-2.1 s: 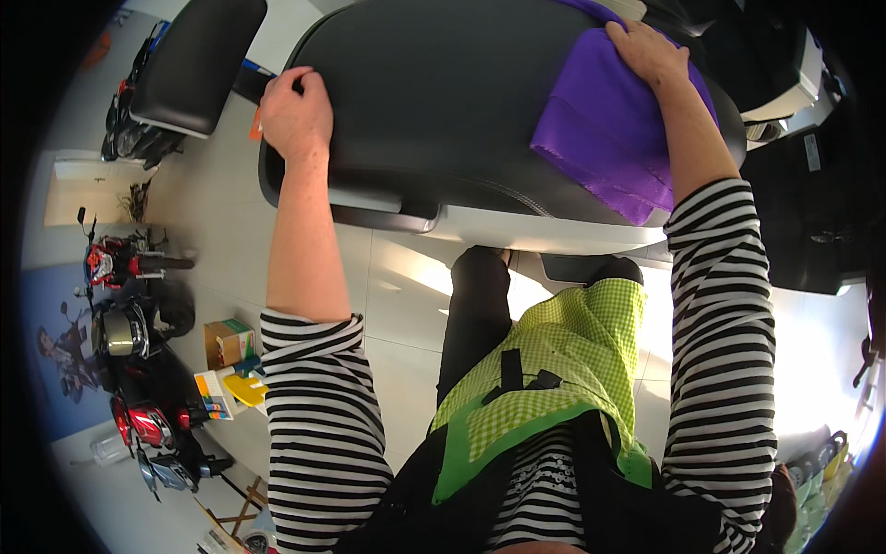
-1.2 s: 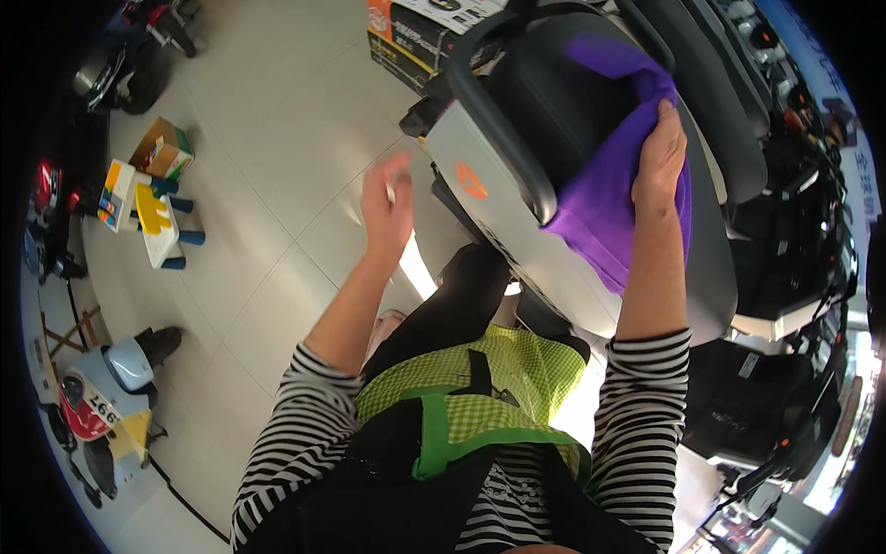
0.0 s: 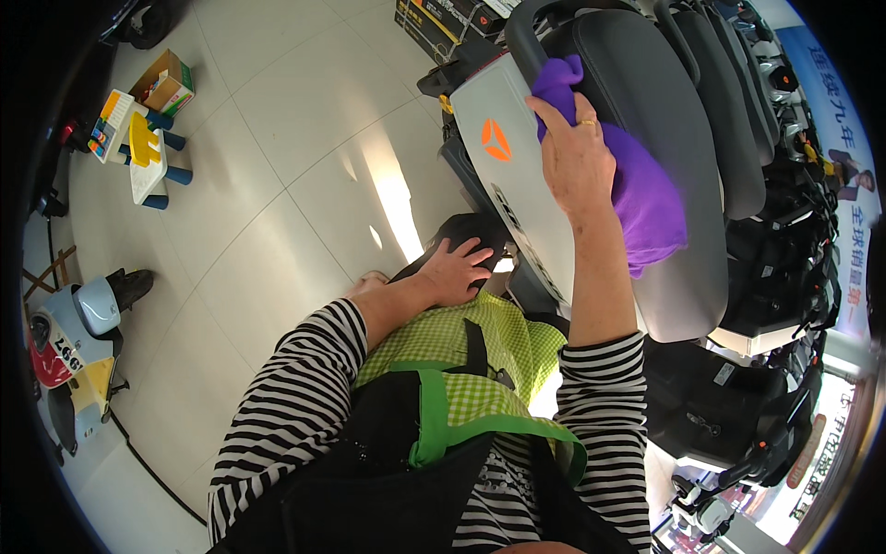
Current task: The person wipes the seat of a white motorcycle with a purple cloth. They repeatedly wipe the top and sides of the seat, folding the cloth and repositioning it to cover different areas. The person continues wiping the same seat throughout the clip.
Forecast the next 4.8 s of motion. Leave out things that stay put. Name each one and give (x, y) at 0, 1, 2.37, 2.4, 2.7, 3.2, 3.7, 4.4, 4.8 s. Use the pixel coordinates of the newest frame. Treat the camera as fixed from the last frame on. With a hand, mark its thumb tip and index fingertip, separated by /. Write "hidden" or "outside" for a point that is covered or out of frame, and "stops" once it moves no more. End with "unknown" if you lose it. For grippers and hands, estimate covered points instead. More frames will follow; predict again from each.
purple cloth: (623, 177) (450, 230) (440, 52) (440, 51) (471, 39) (474, 78) outside (487, 102) (422, 57)
left hand: (474, 293)/(485, 277) (417, 148)/(448, 150) outside outside outside (522, 38)/(525, 37) outside/(530, 2) (528, 55)/(536, 43) outside
right hand: (556, 135)/(535, 101) (557, 220)/(567, 182) (690, 211)/(700, 205) (691, 211)/(700, 205) (691, 212)/(699, 205) stops

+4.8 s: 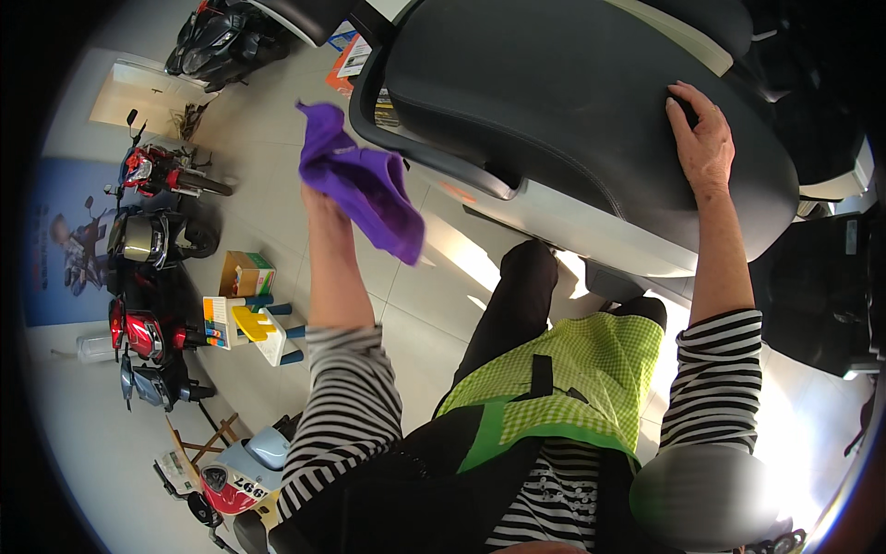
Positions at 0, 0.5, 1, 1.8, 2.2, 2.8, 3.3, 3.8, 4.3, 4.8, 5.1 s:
purple cloth: (360, 180) (400, 160) (426, 166) (468, 187) (346, 121) (408, 178) (410, 129) (651, 340) (425, 105) (543, 60) (640, 106)
left hand: (315, 136)/(332, 116) (328, 101)/(368, 86) (348, 128)/(368, 102) (416, 173)/(416, 157) (303, 97)/(305, 82) (397, 110)/(388, 135) (494, 148)/(480, 164) (664, 298)/(643, 307) (361, 44)/(363, 33) (592, 100)/(591, 90) (666, 44)/(667, 26)
right hand: (672, 103)/(674, 89) (674, 105)/(676, 92) (675, 104)/(676, 93) (677, 103)/(676, 92) (679, 104)/(676, 93) (679, 103)/(674, 91) (679, 102)/(676, 89) (682, 99)/(679, 86) (679, 98)/(675, 84) (677, 95)/(677, 86) (681, 97)/(698, 65)

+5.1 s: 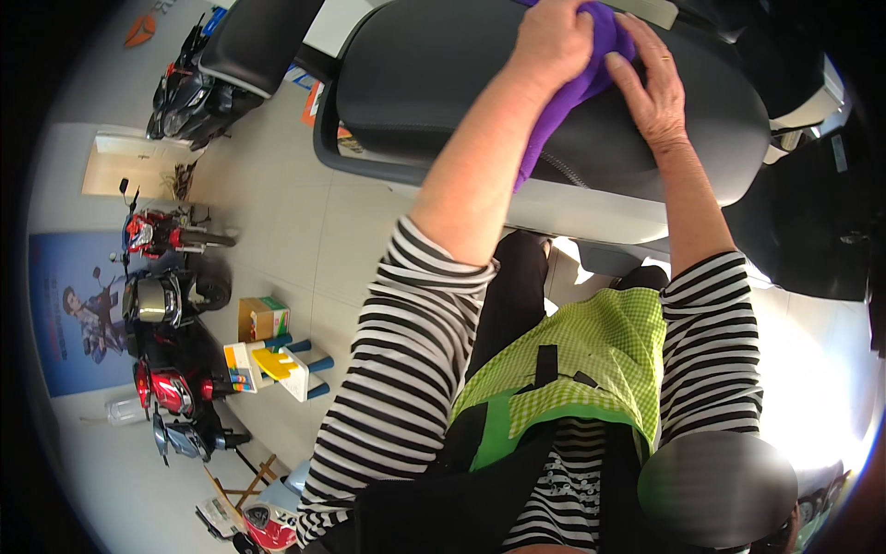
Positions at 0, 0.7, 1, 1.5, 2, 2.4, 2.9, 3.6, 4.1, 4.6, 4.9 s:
purple cloth: (579, 76) (517, 88) (474, 93) (688, 81) (637, 152) (605, 127) (708, 121) (614, 125) (620, 98) (625, 49) (488, 28)
left hand: (584, 8)/outside (456, 19)/(454, 7) (438, 14)/(445, 13) (465, 34)/(456, 28) (458, 31)/(450, 23) (455, 31)/(447, 23) (455, 31)/(445, 24) (456, 30)/(446, 24) (458, 33)/(450, 26) (463, 33)/(457, 28) (450, 21)/(438, 13)
right hand: (611, 55)/(619, 17) (484, 90)/(501, 25) (463, 54)/(457, 35) (718, 57)/(717, 48) (629, 125)/(669, 92) (577, 145)/(593, 90) (742, 91)/(750, 73) (570, 167)/(588, 118) (627, 45)/(628, 21) (611, 13)/(617, 19) (434, 1)/outside

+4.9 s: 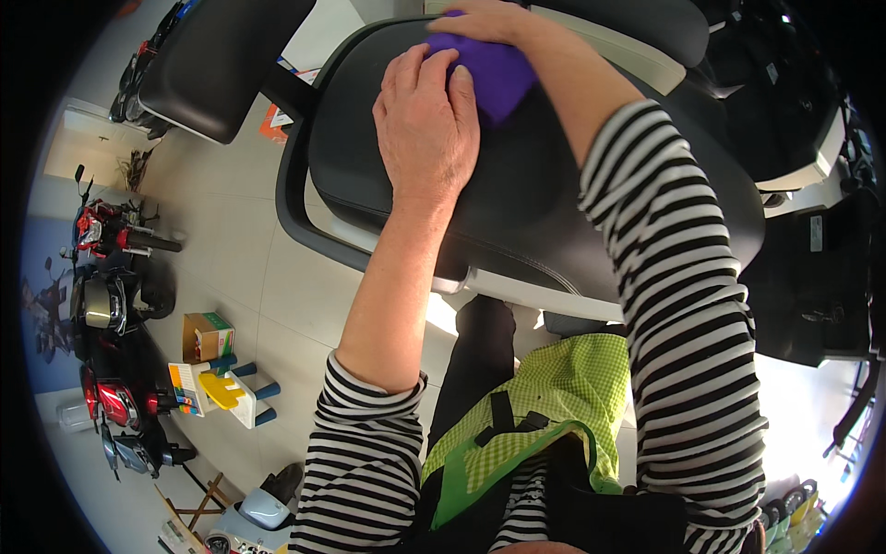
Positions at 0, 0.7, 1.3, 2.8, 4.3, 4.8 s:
purple cloth: (490, 69) (582, 77) (691, 182) (660, 204) (533, 101) (493, 82)
left hand: (467, 73)/(452, 55) (462, 73)/(447, 61) (460, 69)/(444, 67) (605, 200)/(596, 176) (551, 110)/(556, 66) (461, 11)/(451, 21)
right hand: (438, 28)/(446, 24) (598, 42)/(602, 48) (722, 150)/(727, 135) (733, 168)/(727, 147) (733, 169)/(726, 147) (732, 169)/(719, 146)

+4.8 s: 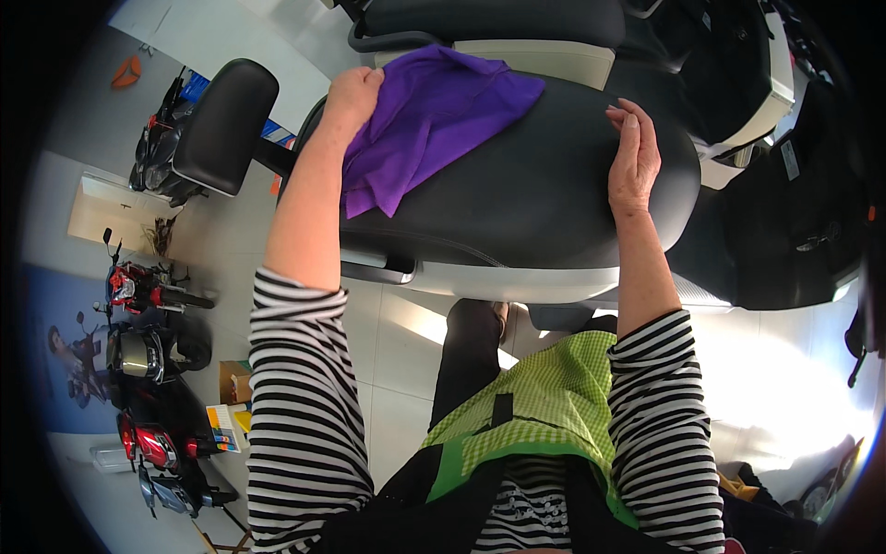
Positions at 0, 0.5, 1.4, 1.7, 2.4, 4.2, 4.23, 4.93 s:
purple cloth: (422, 118) (402, 131) (383, 116) (345, 121) (334, 131) (325, 185) (325, 184) (475, 116)
left hand: (380, 71)/(379, 79) (468, 132)/(453, 95) (414, 79)/(415, 70) (335, 88)/(336, 86) (354, 85)/(342, 85) (315, 165)/(307, 165) (316, 166)/(308, 166) (543, 113)/(541, 103)
right hand: (631, 116)/(618, 102) (629, 118)/(619, 104) (621, 125)/(617, 111) (621, 126)/(616, 114) (615, 124)/(608, 115) (617, 119)/(615, 107) (617, 119)/(615, 107) (619, 128)/(612, 118)

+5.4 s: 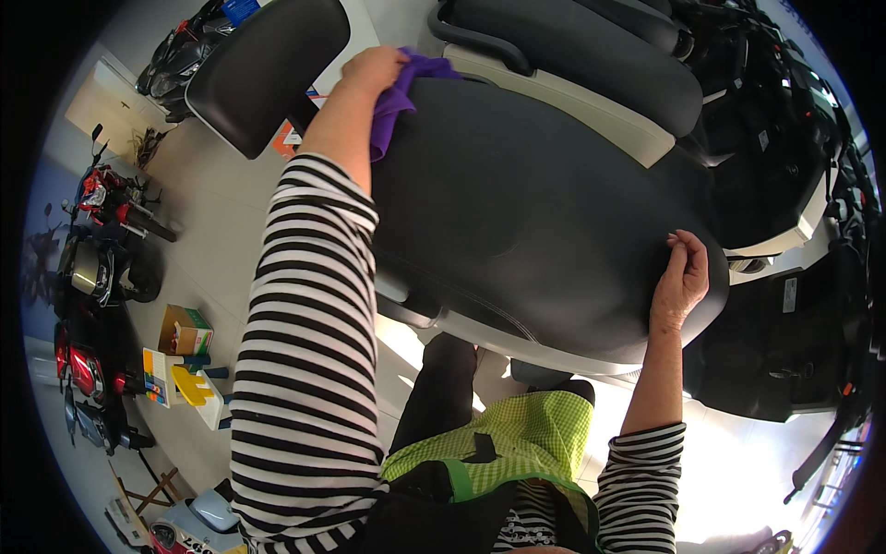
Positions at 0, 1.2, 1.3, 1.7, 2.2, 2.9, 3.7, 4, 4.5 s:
purple cloth: (399, 91) (359, 236) (392, 234) (439, 295) (353, 246) (488, 350) (577, 283) (622, 296) (619, 281)
left hand: (400, 68)/(405, 63) (382, 245)/(371, 246) (424, 265)/(410, 255) (410, 303)/(408, 279) (311, 210)/(308, 204) (513, 320)/(508, 307) (633, 212)/(617, 196) (683, 247)/(671, 224) (655, 208)/(647, 190)
right hand: (682, 242)/(677, 232) (680, 223)/(674, 212) (681, 222)/(675, 210) (670, 219)/(668, 207) (671, 223)/(671, 213) (595, 377)/(605, 356) (579, 435)/(586, 426) (585, 436)/(590, 429) (601, 394)/(637, 372)

